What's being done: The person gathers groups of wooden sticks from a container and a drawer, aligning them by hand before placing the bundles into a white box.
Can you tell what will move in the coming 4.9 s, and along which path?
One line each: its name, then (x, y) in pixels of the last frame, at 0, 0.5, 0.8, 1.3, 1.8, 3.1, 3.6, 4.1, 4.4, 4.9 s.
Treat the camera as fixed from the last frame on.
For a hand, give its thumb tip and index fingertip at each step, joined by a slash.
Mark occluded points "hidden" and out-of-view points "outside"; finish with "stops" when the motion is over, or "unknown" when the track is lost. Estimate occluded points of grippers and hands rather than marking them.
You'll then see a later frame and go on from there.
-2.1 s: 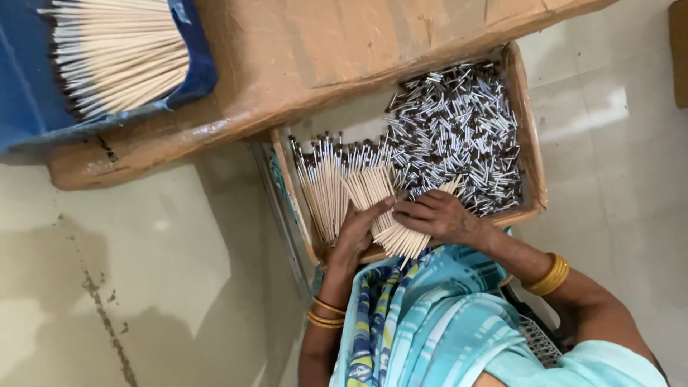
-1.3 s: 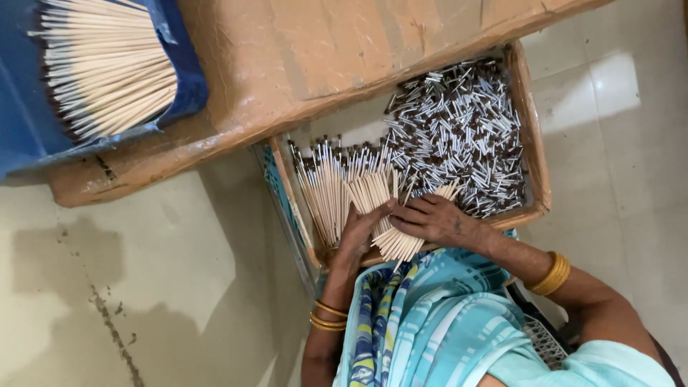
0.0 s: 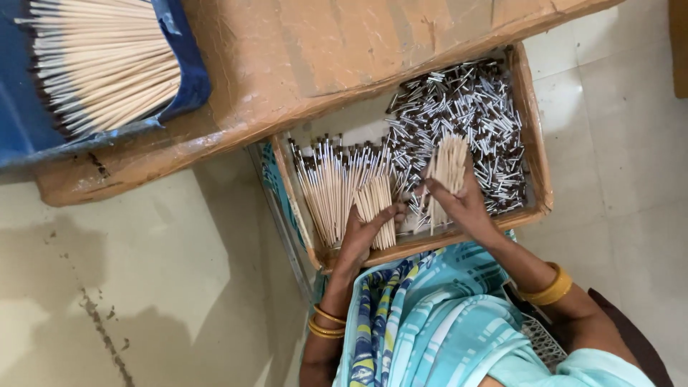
bundle of plain wooden sticks: (446, 177) (416, 232) (417, 204) (433, 180) (418, 232) (434, 181) (433, 190) (437, 193) (432, 192) (430, 228)
left hand: (393, 209)/(393, 197) (391, 212)/(390, 199) (385, 210)/(372, 200) (397, 212)/(392, 196) (391, 212)/(392, 199) (398, 211)/(388, 192) (395, 212)/(389, 203) (393, 204)/(393, 200) (400, 209)/(395, 195) (400, 207)/(399, 195)
right hand: (429, 186)/(433, 166) (416, 232)/(397, 224) (405, 212)/(404, 196) (417, 187)/(417, 183) (419, 239)/(399, 223) (420, 189)/(426, 164) (428, 206)/(423, 189) (422, 203)/(417, 205) (416, 204)/(413, 201) (414, 220)/(413, 205)

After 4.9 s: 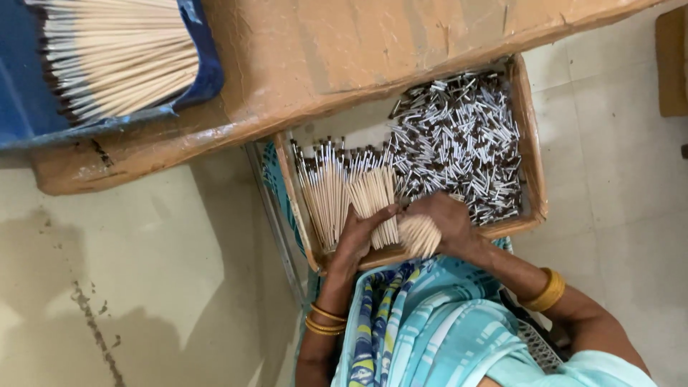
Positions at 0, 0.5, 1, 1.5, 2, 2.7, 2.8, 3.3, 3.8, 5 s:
bundle of plain wooden sticks: (423, 231) (447, 182) (414, 234) (415, 227) (422, 226) (410, 222) (410, 228) (413, 202) (403, 201) (425, 204)
bundle of wooden sticks with brush tips: (375, 204) (379, 214) (376, 204) (375, 203) (371, 211) (370, 217) (368, 206) (372, 218) (376, 217) (371, 214)
left hand: (394, 210)/(393, 199) (395, 215)/(397, 196) (390, 211)/(394, 198) (384, 218)/(384, 203) (387, 222)/(393, 192) (382, 219)/(384, 202) (382, 221)/(382, 206) (392, 225)/(391, 198) (391, 222)/(383, 200) (385, 221)/(393, 197)
right hand: (407, 224)/(406, 208) (428, 191)/(429, 180) (421, 240)/(394, 223) (423, 245)/(399, 222) (414, 228)/(403, 212) (412, 227)/(401, 203) (408, 234)/(393, 212) (400, 214)/(399, 204) (391, 212)/(391, 197) (417, 218)/(412, 194)

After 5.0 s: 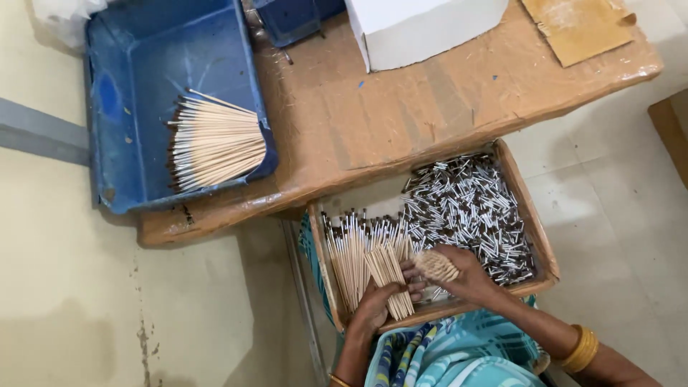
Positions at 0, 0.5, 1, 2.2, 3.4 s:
bundle of plain wooden sticks: (436, 268) (437, 269) (429, 273) (427, 277) (430, 283)
left hand: (403, 287)/(408, 264) (401, 283)/(407, 264) (398, 290)/(404, 269) (396, 293)/(390, 275) (406, 297)/(407, 279)
right hand: (431, 282)/(423, 258) (427, 277)/(428, 267) (419, 284)/(412, 271) (415, 288)/(409, 270) (419, 293)/(412, 279)

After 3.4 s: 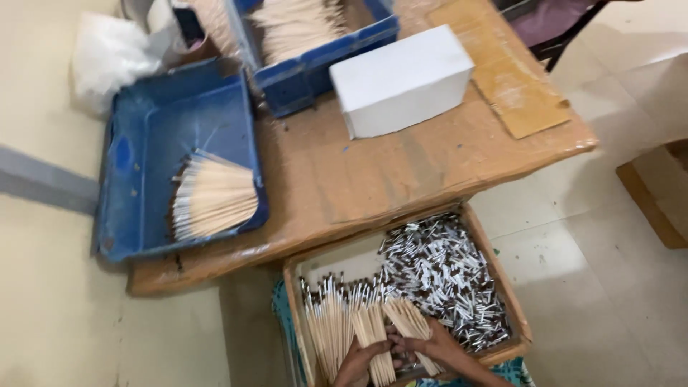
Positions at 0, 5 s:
right hand: (400, 340)/(395, 326) (418, 337)/(410, 328)

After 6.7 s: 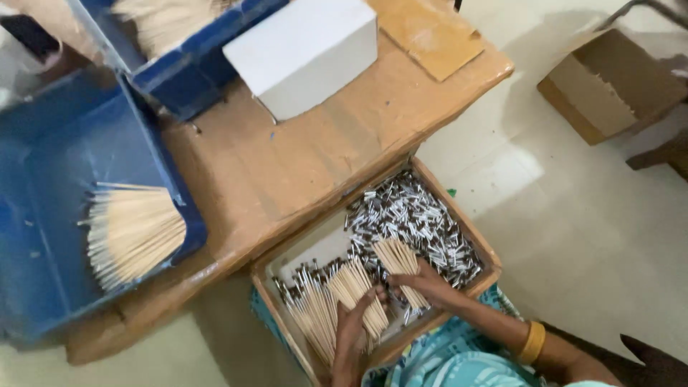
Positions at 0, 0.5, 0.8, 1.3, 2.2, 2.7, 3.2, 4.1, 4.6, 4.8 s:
bundle of plain wooden sticks: (401, 269) (395, 306) (398, 309) (391, 269) (404, 275) (394, 276) (393, 269) (435, 344) (429, 349) (391, 278)
bundle of wooden sticks with brush tips: (358, 296) (357, 291) (357, 293) (366, 293) (368, 309) (363, 314) (358, 319) (363, 300) stops
left hand: (370, 291)/(369, 282) (368, 291)/(363, 288) (373, 293)/(374, 283) (382, 291)/(353, 295) (384, 305)/(372, 276) unknown
right hand: (391, 278)/(391, 273) (393, 306)/(381, 287) (398, 310)/(382, 302) (379, 287)/(379, 280) (394, 287)/(391, 271) (407, 301)/(396, 270) (402, 293)/(392, 269) (382, 289)/(371, 265) (380, 271)/(370, 238) (386, 312)/(372, 282)

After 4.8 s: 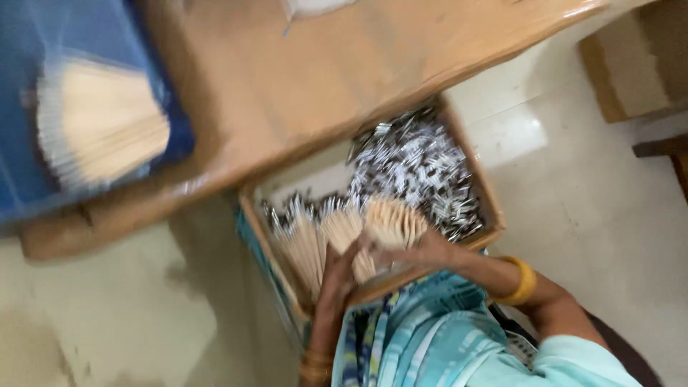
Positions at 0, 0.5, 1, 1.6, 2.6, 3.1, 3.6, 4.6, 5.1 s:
bundle of plain wooden sticks: (394, 224) (386, 259) (383, 218) (394, 221) (386, 223) (406, 216) (386, 259) (378, 220) (379, 220)
bundle of wooden sticks with brush tips: (348, 239) (345, 234) (352, 239) (361, 241) (359, 251) (353, 244) (349, 238) hidden hidden
left hand: (361, 239)/(360, 228) (361, 235)/(364, 227) (368, 239)/(353, 228) (373, 247)/(370, 222) (375, 250)/(364, 223) (367, 249)/(366, 219) (362, 250)/(365, 225) unknown
right hand: (382, 256)/(372, 224) (386, 257)/(372, 250) (371, 235)/(370, 228) (382, 239)/(377, 223) (377, 238)/(377, 229) (400, 240)/(397, 223) (392, 264)/(371, 251) (379, 239)/(374, 226) (380, 241)/(378, 230)

